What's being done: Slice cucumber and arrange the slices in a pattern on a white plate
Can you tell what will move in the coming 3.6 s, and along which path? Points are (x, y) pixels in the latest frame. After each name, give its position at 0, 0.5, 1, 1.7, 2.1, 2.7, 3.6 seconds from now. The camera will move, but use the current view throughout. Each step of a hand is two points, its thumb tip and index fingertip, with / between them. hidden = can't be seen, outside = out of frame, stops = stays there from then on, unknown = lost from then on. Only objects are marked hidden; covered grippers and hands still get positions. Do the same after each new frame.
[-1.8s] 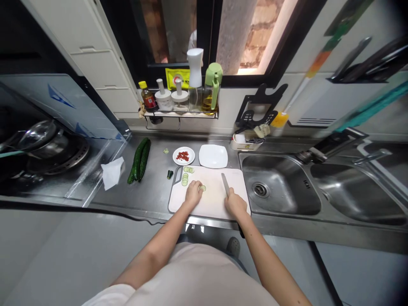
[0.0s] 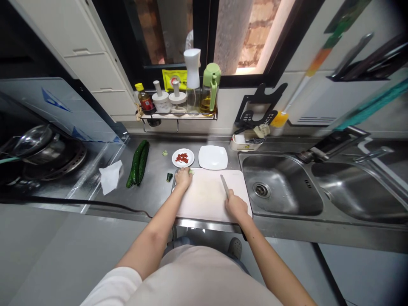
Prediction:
kitchen knife: (225, 187) (225, 186) (225, 186) (225, 186) (224, 187) (214, 203) (213, 202)
cucumber slice: (191, 173) (191, 173) (194, 172) (205, 188) stops
left hand: (190, 173)/(190, 170) (190, 172)/(190, 171) (193, 173)/(195, 173) (202, 187)/(206, 187) (199, 188)/(200, 188) stops
right hand: (229, 200)/(229, 194) (229, 200)/(229, 194) (229, 200)/(229, 194) (229, 200)/(229, 194) (230, 201)/(229, 195) (225, 215)/(221, 209) (222, 213)/(218, 207)

